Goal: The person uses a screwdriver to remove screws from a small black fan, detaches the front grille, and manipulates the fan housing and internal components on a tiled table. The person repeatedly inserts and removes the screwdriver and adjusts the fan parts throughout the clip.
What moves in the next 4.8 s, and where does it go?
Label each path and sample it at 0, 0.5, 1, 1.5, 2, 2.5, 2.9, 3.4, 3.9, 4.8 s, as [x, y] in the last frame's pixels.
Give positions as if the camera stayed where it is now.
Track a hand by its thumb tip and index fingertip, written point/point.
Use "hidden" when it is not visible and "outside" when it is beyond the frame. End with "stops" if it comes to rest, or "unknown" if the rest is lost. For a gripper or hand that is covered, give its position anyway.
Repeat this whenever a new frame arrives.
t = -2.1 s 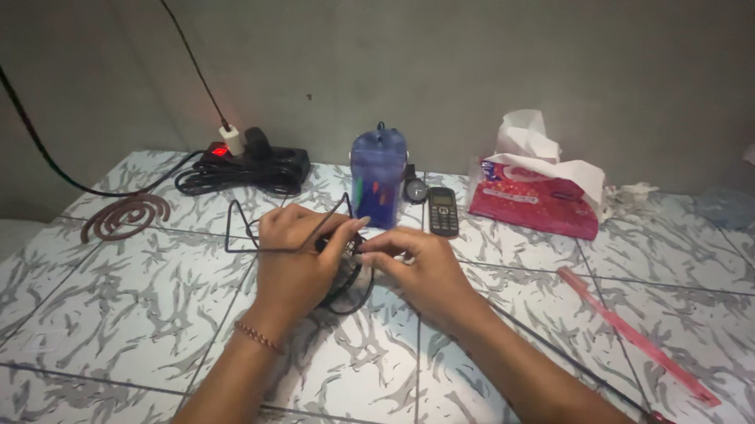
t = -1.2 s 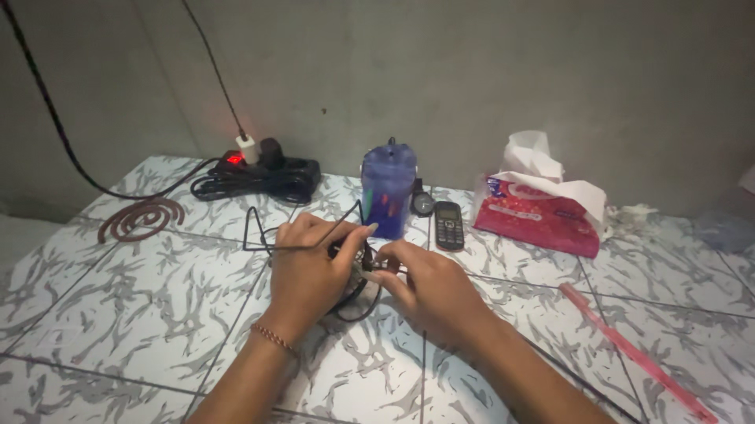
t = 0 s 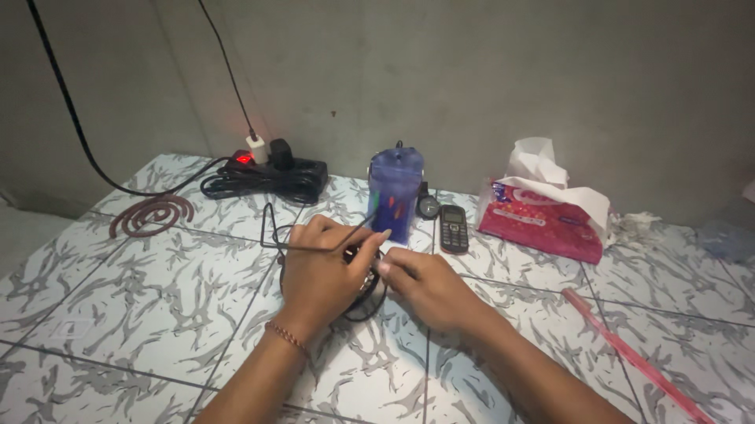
small black fan: [350, 265] [354, 266] [355, 268] [348, 266] [349, 264] [346, 263] [341, 258] [347, 244] [350, 222] [306, 201]
long red-handled screwdriver: [586, 389] [573, 380] [536, 305] [505, 275] [511, 300] [527, 313] [493, 312] [491, 320] [458, 303] [423, 315]
left hand: [380, 243]/[375, 240] [382, 246]/[373, 244] [385, 247]/[371, 252] [384, 248]/[370, 253] [356, 239]/[350, 237] [347, 233]/[292, 228] [379, 275]/[303, 253] [379, 249]/[287, 221] [372, 224]/[333, 210] [293, 193]/[310, 186]
right hand: [381, 265]/[379, 283] [536, 354]/[550, 345] [497, 313]/[490, 292] [470, 287]/[458, 265] [468, 303]/[451, 278] [482, 299]/[477, 285] [473, 299]/[461, 294] [471, 322]/[462, 294] [442, 310]/[435, 288] [449, 350]/[425, 301]

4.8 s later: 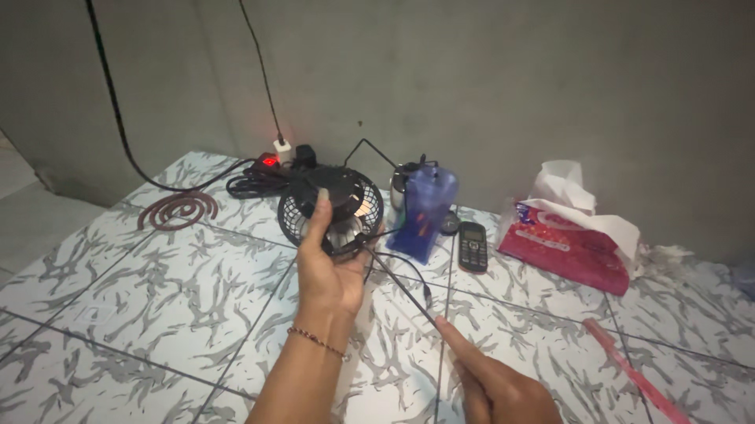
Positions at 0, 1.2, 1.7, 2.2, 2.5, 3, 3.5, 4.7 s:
small black fan: [332, 207] [327, 206] [339, 201] [357, 209] [360, 207] [350, 210] [422, 223] [441, 232]
long red-handled screwdriver: [442, 331] [448, 324] [449, 325] [446, 317] [444, 331] [450, 332] [532, 335] [537, 342]
left hand: [320, 199]/[336, 192] [344, 201]/[317, 186] [366, 206]/[329, 192] [385, 214]/[346, 198] [390, 218]/[353, 205] [382, 223]/[335, 195] [432, 256]/[433, 220] [442, 272]/[444, 236]
right hand: [464, 369]/[443, 316] [461, 364]/[440, 318] [465, 361]/[447, 318] [476, 361]/[447, 307] [450, 351]/[433, 316] [457, 352]/[437, 325] [475, 337]/[477, 320] [478, 328]/[496, 308]

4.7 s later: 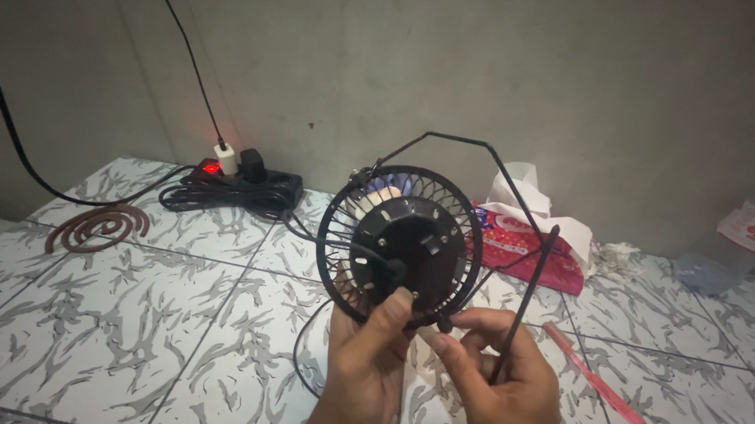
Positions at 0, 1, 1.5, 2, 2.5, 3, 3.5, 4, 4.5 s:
small black fan: [399, 245] [370, 240] [299, 222] [301, 227] [306, 226] [307, 229] [326, 225] [361, 233] [363, 235]
long red-handled screwdriver: [501, 359] [505, 374] [448, 353] [434, 348] [435, 350] [435, 354] [444, 348] [439, 355] [446, 349]
left hand: [399, 294]/[402, 251] [363, 270]/[374, 236] [307, 243]/[321, 221] [292, 237]/[328, 223] [294, 239]/[330, 227] [301, 239]/[330, 226] [339, 240]/[343, 224] [373, 260]/[376, 234] [365, 256]/[377, 235]
right hand: [441, 347]/[458, 324] [470, 343]/[463, 338] [454, 366]/[436, 331] [450, 367]/[428, 325] [449, 371]/[429, 331] [442, 373]/[426, 335] [436, 368]/[428, 332] [440, 343]/[418, 346] [434, 331]/[411, 340]

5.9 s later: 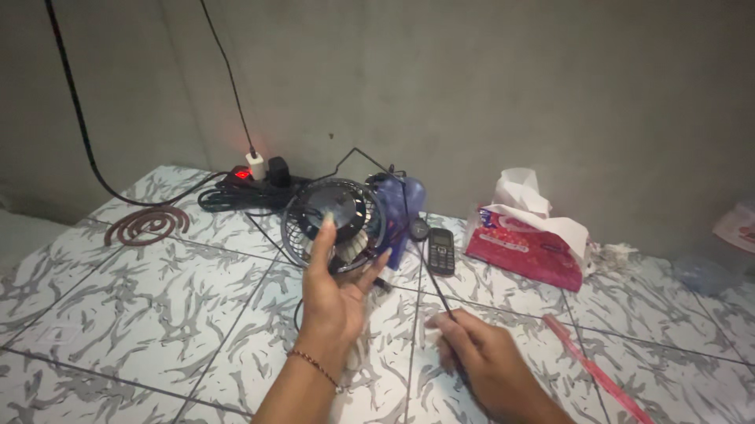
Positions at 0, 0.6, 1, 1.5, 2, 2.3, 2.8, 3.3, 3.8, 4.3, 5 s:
small black fan: [334, 225] [306, 221] [309, 222] [313, 217] [333, 215] [330, 216] [336, 218] [341, 222] [335, 223] [379, 225] [390, 241]
long red-handled screwdriver: [455, 327] [438, 341] [439, 343] [442, 348] [442, 358] [443, 358] [447, 348] [459, 344] [462, 355] [487, 377] [487, 377]
left hand: [328, 225]/[350, 217] [288, 216]/[311, 207] [289, 218]/[313, 209] [304, 216]/[324, 208] [323, 219]/[346, 211] [327, 219]/[345, 211] [339, 223]/[348, 211] [346, 225]/[351, 212] [332, 224]/[349, 216] [375, 233]/[386, 220] [388, 238]/[399, 240]
right hand: [447, 322]/[432, 322] [456, 364]/[438, 336] [452, 361]/[437, 340] [458, 366]/[445, 337] [450, 378]/[422, 363] [446, 359]/[437, 342] [451, 359]/[446, 349] [457, 346]/[458, 333] [453, 360]/[467, 353] [419, 304]/[435, 269] [422, 293]/[426, 267]

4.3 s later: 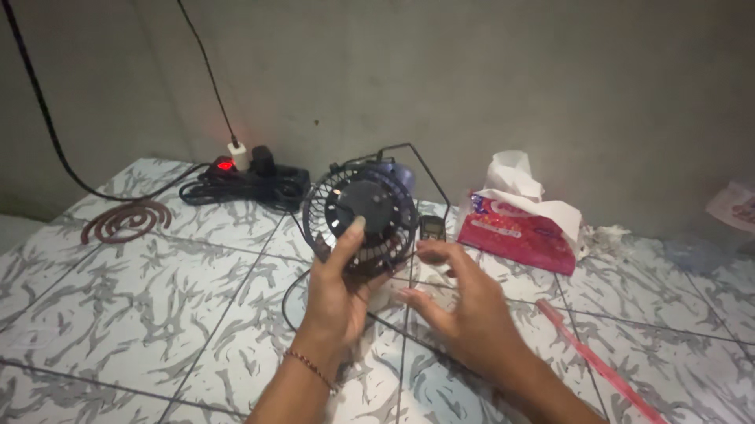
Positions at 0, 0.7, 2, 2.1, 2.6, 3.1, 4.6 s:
small black fan: [360, 219] [374, 235] [389, 272] stops
small black screw knob: hidden [405, 271] [424, 265] [425, 260] [421, 268] [424, 266] hidden
left hand: [357, 228]/[369, 213] [372, 232]/[384, 233] [371, 262]/[351, 274] [371, 262]/[330, 260] [411, 271]/[420, 267] [411, 266]/[422, 271] [390, 295]/[394, 296]
right hand: [406, 299]/[422, 262] [409, 288]/[412, 261] [432, 271]/[427, 265] [433, 271]/[428, 267] [437, 274]/[425, 265] [435, 278]/[427, 265] [455, 261]/[450, 259]

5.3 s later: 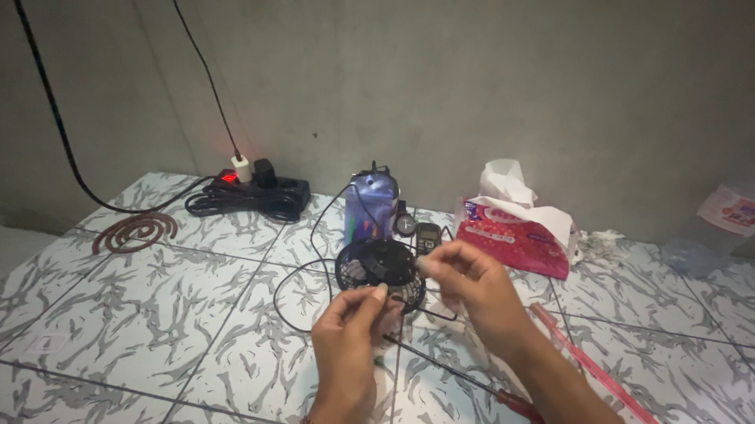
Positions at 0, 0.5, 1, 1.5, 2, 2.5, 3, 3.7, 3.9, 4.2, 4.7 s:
small black fan: [380, 276] [380, 276] [380, 276] [380, 276] [380, 276] [380, 276] [380, 276] [380, 276] [380, 276] [374, 307] [363, 289]
small black screw knob: hidden [397, 303] [400, 307] [400, 307] [404, 308] [403, 313] [403, 318] [397, 320] [400, 321] [401, 327] [393, 333]
left hand: [378, 292]/[382, 292] [381, 291]/[384, 291] [383, 296]/[386, 295] [388, 298]/[391, 299] [391, 303]/[395, 302] [391, 305]/[394, 303] [392, 311]/[394, 311] [385, 316]/[390, 320] [345, 301]/[337, 313] [368, 289]/[342, 303] [370, 268]/[357, 278]
right hand: [427, 270]/[424, 266] [409, 324]/[409, 309] [411, 325]/[410, 313] [411, 325]/[410, 316] [416, 321]/[415, 314] [417, 328]/[415, 320] [413, 331]/[413, 323] [411, 330]/[405, 317] [411, 334]/[406, 321] [416, 334]/[410, 326] [408, 344]/[406, 329]

